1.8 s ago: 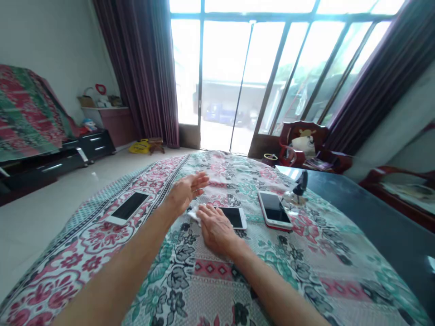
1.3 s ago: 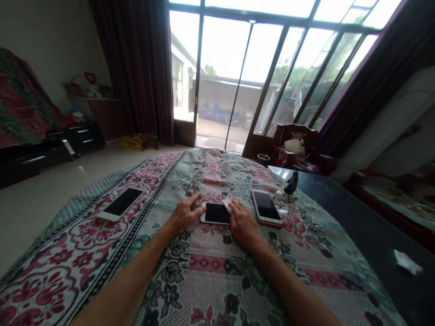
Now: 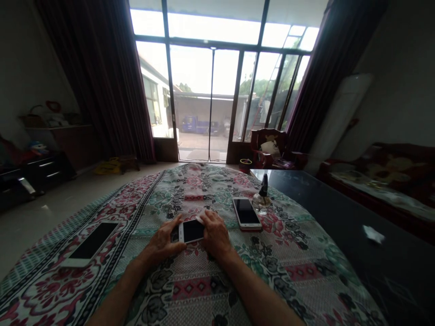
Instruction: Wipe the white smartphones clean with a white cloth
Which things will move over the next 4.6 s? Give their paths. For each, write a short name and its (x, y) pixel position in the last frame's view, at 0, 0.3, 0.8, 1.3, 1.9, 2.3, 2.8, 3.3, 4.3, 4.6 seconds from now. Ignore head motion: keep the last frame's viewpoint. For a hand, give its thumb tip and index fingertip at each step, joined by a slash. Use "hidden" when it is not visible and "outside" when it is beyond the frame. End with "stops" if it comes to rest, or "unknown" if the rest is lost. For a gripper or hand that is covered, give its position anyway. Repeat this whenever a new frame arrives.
white wiping cloth: (200, 219) (179, 226) (207, 215) (174, 234) (210, 212) (182, 226) (208, 215) (209, 212) (193, 233) (194, 224)
left hand: (183, 243)/(184, 214) (177, 241)/(181, 212) (184, 245)/(183, 213) (180, 239)/(182, 214) (185, 245)/(182, 212) (185, 243)/(182, 213) (183, 244)/(182, 213) (190, 250)/(184, 215) (188, 252)/(188, 226) (188, 252)/(189, 227)
right hand: (206, 226)/(198, 216) (176, 245)/(169, 237) (210, 219)/(206, 213) (175, 240)/(171, 232) (212, 217)/(210, 212) (185, 234)/(183, 225) (210, 218)/(206, 215) (212, 217)/(207, 210) (199, 245)/(189, 236) (201, 233)/(191, 227)

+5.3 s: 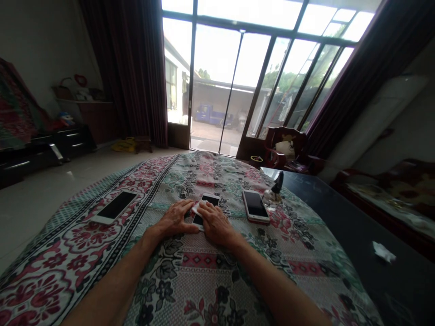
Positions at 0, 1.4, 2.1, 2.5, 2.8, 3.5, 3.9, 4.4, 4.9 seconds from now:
white wiping cloth: (198, 207) (197, 218) (203, 195) (203, 195) (203, 195) (203, 196) (200, 214) (208, 198) (201, 206)
right hand: (204, 219)/(195, 210) (203, 224)/(194, 222) (208, 198)/(200, 196) (208, 198)/(201, 195) (208, 199)/(200, 194) (208, 200)/(200, 195) (207, 224)/(196, 218) (214, 204)/(206, 199) (206, 215)/(197, 208)

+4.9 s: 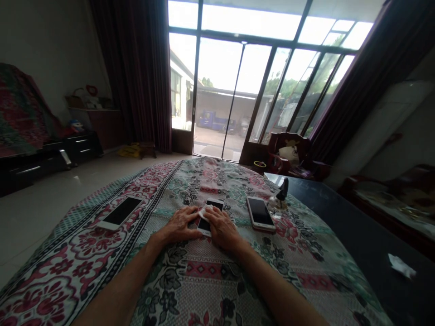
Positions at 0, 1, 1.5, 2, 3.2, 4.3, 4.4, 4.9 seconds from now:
white wiping cloth: (205, 213) (213, 202) (208, 221) (209, 213) (202, 223) (219, 205) (212, 208) (213, 207)
left hand: (201, 234)/(202, 213) (201, 234)/(203, 214) (200, 233)/(202, 212) (200, 234)/(203, 213) (200, 233)/(201, 214) (195, 228)/(195, 208) stops
right hand: (210, 222)/(201, 214) (217, 206)/(208, 202) (216, 234)/(205, 225) (215, 220)/(207, 217) (209, 233)/(198, 231) (220, 211)/(217, 205) (213, 215)/(210, 207) (215, 213)/(212, 205)

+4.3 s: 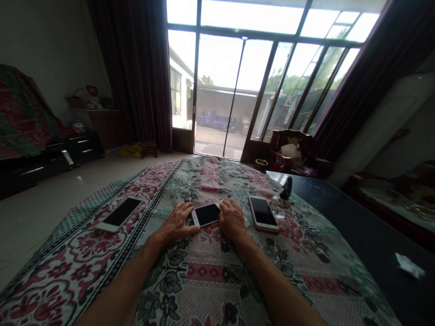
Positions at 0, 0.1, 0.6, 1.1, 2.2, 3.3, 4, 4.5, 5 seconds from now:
white wiping cloth: (220, 206) (213, 208) (215, 207) (191, 217) (214, 206) (192, 219) (220, 206) stops
right hand: (221, 212)/(218, 206) (214, 216)/(211, 208) (217, 213)/(213, 205) (196, 225)/(188, 219) (217, 212)/(209, 207) (199, 226)/(189, 224) (222, 210)/(215, 203) stops

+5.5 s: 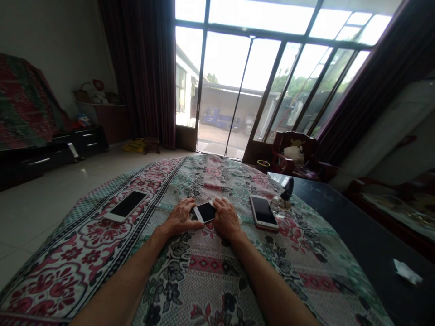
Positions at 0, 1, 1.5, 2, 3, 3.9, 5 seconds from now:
white wiping cloth: (213, 205) (214, 213) (205, 221) (213, 207) (208, 221) (219, 196) (224, 208)
left hand: (201, 225)/(199, 207) (205, 226)/(198, 212) (207, 229)/(199, 221) (207, 228)/(205, 216) (208, 227)/(206, 219) (208, 228)/(205, 216) (206, 227)/(204, 211)
right hand: (217, 211)/(211, 202) (216, 224)/(212, 211) (212, 231)/(202, 225) (220, 216)/(211, 210) (217, 235)/(203, 223) (225, 201)/(216, 195) (220, 194)/(217, 190)

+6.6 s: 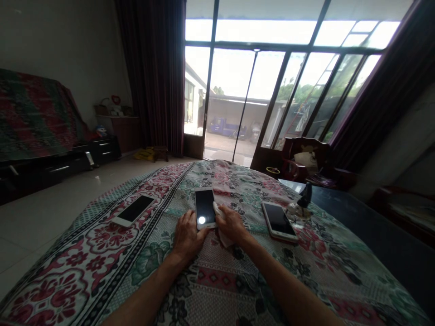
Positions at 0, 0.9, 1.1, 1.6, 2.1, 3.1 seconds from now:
white smartphone with black screen: (205, 208) (210, 212) stops
white wiping cloth: (220, 223) (216, 222) (217, 222) (239, 234) (207, 212) (208, 209)
right hand: (218, 216)/(216, 209) (218, 223)/(217, 227) (222, 223)/(217, 224) (229, 211)/(226, 213) (213, 221)/(205, 220) (213, 223)/(205, 214)

